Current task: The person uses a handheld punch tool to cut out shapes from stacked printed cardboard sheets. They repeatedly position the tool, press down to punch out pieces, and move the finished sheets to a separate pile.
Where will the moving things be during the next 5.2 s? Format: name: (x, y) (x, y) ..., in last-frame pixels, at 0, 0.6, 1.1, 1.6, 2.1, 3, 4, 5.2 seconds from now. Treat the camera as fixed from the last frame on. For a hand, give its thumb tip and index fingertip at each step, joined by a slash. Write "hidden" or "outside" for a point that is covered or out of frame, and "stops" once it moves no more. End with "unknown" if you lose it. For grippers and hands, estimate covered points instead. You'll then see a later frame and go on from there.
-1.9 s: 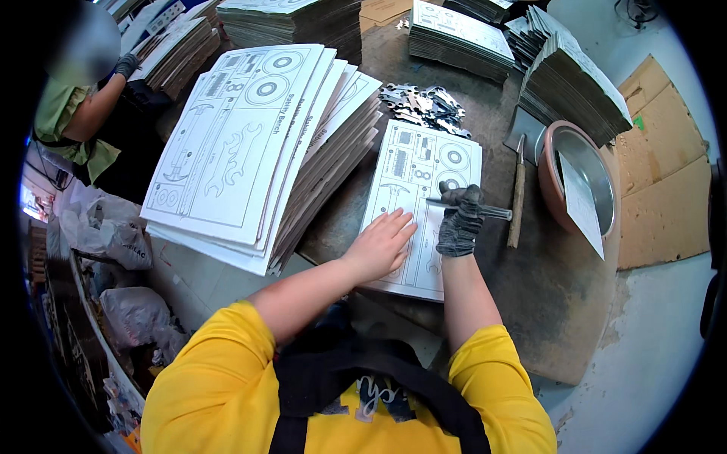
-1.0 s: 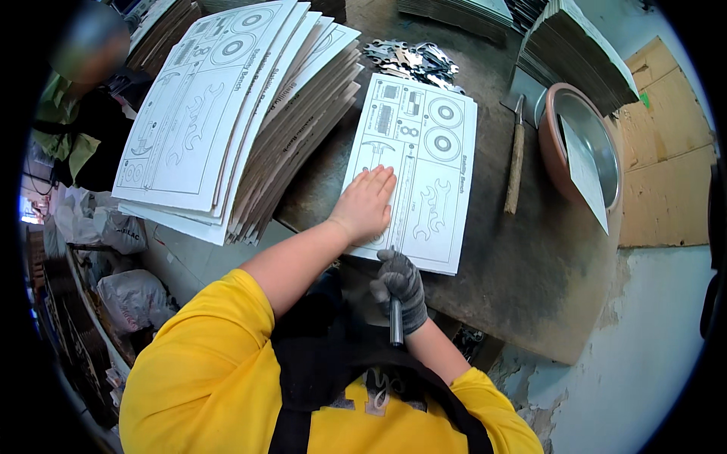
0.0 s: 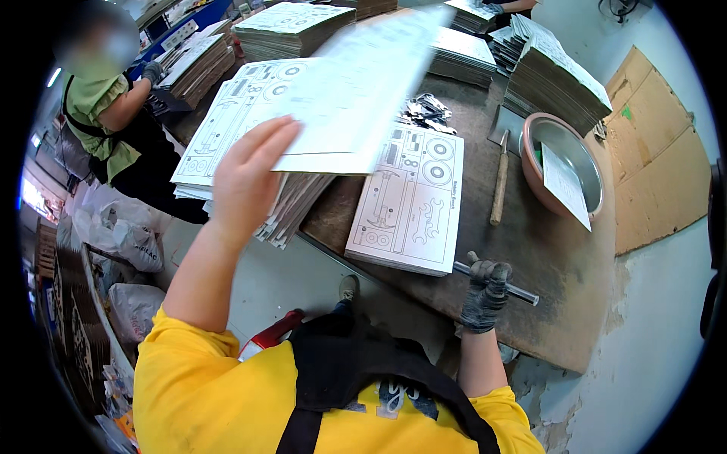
metal rod punch tool: (495, 283) (447, 198) (435, 199) (400, 294) (493, 301) (461, 227) (397, 298) (486, 266)
printed cardboard sheet: (358, 100) (254, 133) (254, 133) (254, 133) (254, 133) hidden hidden hidden
printed cardboard sheet: (409, 195) (409, 195) (409, 195) (409, 195) (408, 194) (257, 127) (257, 127) hidden
printed cardboard sheet: hidden hidden hidden hidden hidden (408, 188) (408, 188) (252, 124)
left hand: (268, 156)/(297, 125) (385, 229)/(394, 204) (390, 227)/(395, 202) (388, 225)/(393, 201) (393, 259)/(409, 250) (335, 236)/(351, 229) (389, 222)/(396, 203) (219, 183)/(226, 162)
right hand: (505, 261)/(493, 280) (448, 178)/(436, 189) (420, 176)/(417, 183) (385, 270)/(387, 270) (501, 283)/(489, 297) (462, 207)/(457, 223) (376, 279)/(386, 283) (489, 243)/(482, 259)

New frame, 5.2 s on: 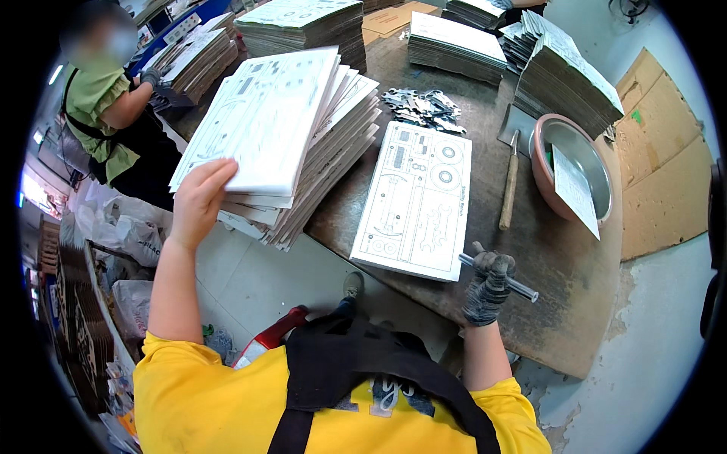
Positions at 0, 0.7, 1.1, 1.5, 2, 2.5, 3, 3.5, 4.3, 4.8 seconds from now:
metal rod punch tool: (498, 277) (450, 197) (408, 310) (469, 297) (514, 298) (467, 235) (446, 204) (409, 307) (516, 297) (478, 251)
printed cardboard sheet: (416, 195) (416, 195) (416, 195) (421, 199) (435, 166) (273, 127) (273, 127) (273, 127) (273, 127) hidden
printed cardboard sheet: hidden hidden hidden hidden (422, 196) (422, 196) (422, 196) (422, 196) (432, 157) (265, 124)
left hand: (226, 185)/(234, 164) (402, 241)/(407, 216) (400, 235)/(407, 213) (402, 270)/(420, 254) (330, 188)/(369, 170) (327, 270)/(337, 245) (404, 239)/(411, 215) (402, 234)/(411, 213) (349, 189)/(385, 168) (267, 228)/(273, 198)
right hand: (502, 254)/(494, 269) (440, 177)/(435, 185) (397, 282)/(400, 273) (469, 275)/(459, 283) (518, 277)/(508, 283) (468, 215)/(460, 229) (435, 185)/(432, 188) (393, 283)/(399, 267) (525, 277)/(515, 285) (481, 229)/(475, 244)

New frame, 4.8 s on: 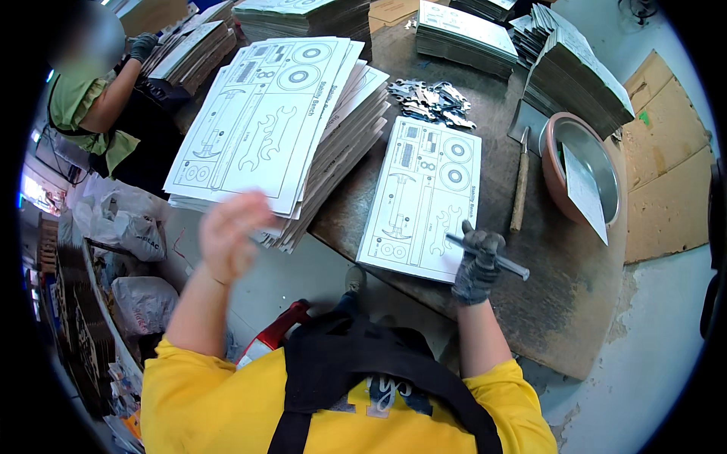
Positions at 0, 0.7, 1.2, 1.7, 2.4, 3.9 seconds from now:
metal rod punch tool: (487, 255) (442, 214) (417, 312) (514, 315) (480, 243) (493, 301)
printed cardboard sheet: (424, 194) (424, 194) (424, 194) (420, 195) (253, 115) (253, 115)
left hand: (262, 247)/(266, 211) (404, 234)/(411, 209) (402, 230)/(408, 208) (415, 259)/(439, 240) (299, 232)/(313, 217) (403, 274)/(424, 259)
right hand: (491, 233)/(484, 247) (426, 190)/(425, 191) (406, 283)/(409, 284) (522, 294)/(510, 301) (487, 225)/(474, 233) (494, 281)/(485, 286)

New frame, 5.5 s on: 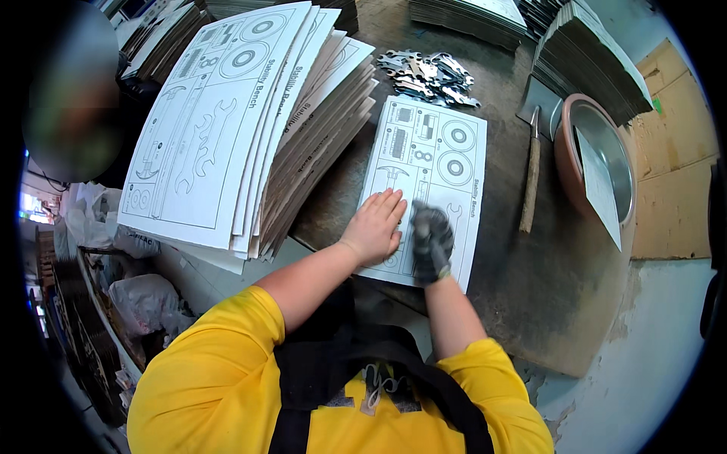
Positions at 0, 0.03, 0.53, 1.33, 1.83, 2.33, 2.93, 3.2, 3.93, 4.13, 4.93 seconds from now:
metal rod punch tool: (432, 242) (426, 258) (464, 312) (506, 304) (465, 200) (440, 237) (427, 306) (495, 319) (484, 305) (490, 259) (461, 198)
printed cardboard sheet: (423, 186) (423, 186) (425, 194) (196, 109) (207, 120) (207, 120) (207, 120) (207, 120) hidden hidden hidden
printed cardboard sheet: hidden hidden hidden (422, 188) (422, 188) (422, 188) (422, 188) (422, 197) (186, 113) (202, 114) (202, 114)
left hand: (398, 232)/(405, 203) (397, 232)/(404, 203) (399, 264)/(416, 239) (146, 215)/(160, 180) (397, 247)/(411, 221) (400, 239)/(407, 210) (399, 234)/(405, 206) (402, 276)/(422, 265) (149, 207)/(166, 179) (261, 258)/(283, 251) (402, 237)/(411, 208)
right hand: (415, 215)/(417, 207) (409, 230)/(411, 220) (464, 291)/(450, 296) (520, 287)/(504, 289) (462, 176)/(453, 182) (423, 214)/(423, 210) (419, 282)/(414, 284) (512, 304)/(492, 303) (500, 284)/(493, 291) (495, 240)/(490, 241) (449, 174)/(442, 181)

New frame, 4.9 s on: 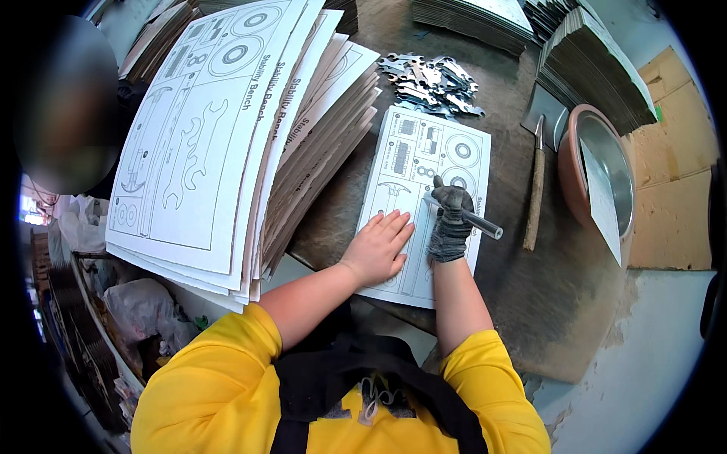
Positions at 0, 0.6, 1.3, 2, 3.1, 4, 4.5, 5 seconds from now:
metal rod punch tool: (463, 215) (404, 341) (499, 342) (502, 329) (430, 268) (481, 324) (515, 353) (494, 310)
printed cardboard sheet: (425, 201) (425, 201) (425, 216) (171, 143) (190, 136) (190, 136) (190, 136) hidden
printed cardboard sheet: hidden hidden hidden (421, 205) (421, 205) (423, 210) (487, 227) (190, 142)
left hand: (402, 254)/(411, 224) (399, 249)/(407, 219) (399, 294)/(421, 283) (142, 251)/(156, 219) (400, 249)/(407, 222) (399, 280)/(415, 262) (380, 316)/(442, 312) (199, 286)/(219, 274)
right hand: (452, 190)/(444, 196) (386, 306)/(393, 296) (501, 325)/(487, 328) (501, 315)/(491, 318) (404, 242)/(412, 225) (474, 301)/(464, 312) (520, 337)/(506, 341) (496, 288)/(485, 297)

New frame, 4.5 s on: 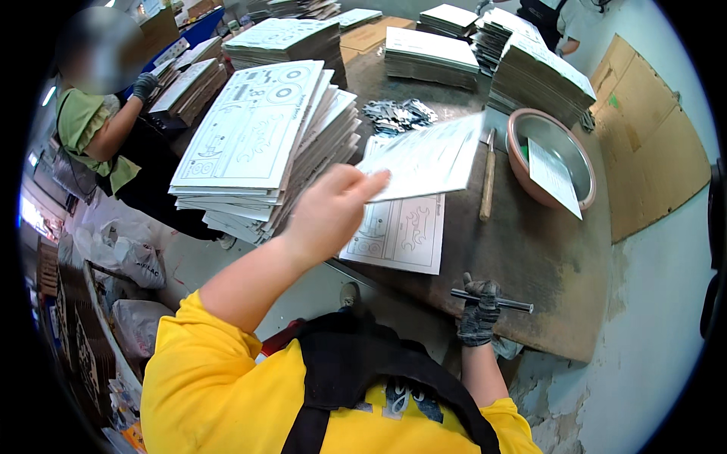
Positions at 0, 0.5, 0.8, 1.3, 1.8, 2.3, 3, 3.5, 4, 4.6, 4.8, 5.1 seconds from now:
metal rod punch tool: (492, 301) (460, 259) (437, 211) (417, 208) (391, 293) (464, 285) (473, 281) (436, 224) (423, 205) (390, 293) (400, 283) (465, 287)
printed cardboard sheet: (415, 161) (253, 129) (253, 129) (253, 129) (253, 129) (253, 129) hidden hidden hidden hidden hidden hidden
printed cardboard sheet: (398, 221) (398, 221) (398, 221) (398, 221) (398, 221) (398, 203) (262, 103) (252, 130) stops
left hand: (352, 201)/(381, 181) (247, 196)/(262, 187) (380, 236)/(387, 215) (383, 235)/(386, 213) (381, 232)/(386, 211) (387, 263)/(401, 251) (213, 173)/(229, 146) (370, 244)/(383, 225) (382, 240)/(387, 218) (381, 238)/(387, 217) (381, 236)/(387, 216) (384, 268)/(399, 252)
right hand: (491, 282)/(481, 291) (456, 238)/(450, 251) (429, 193)/(421, 202) (403, 188)/(402, 195) (373, 272)/(379, 277) (457, 266)/(451, 274) (467, 261)/(461, 272) (425, 206)/(420, 216) (406, 188)/(404, 194) (373, 273)/(376, 277) (386, 260)/(384, 265) (460, 269)/(453, 278)

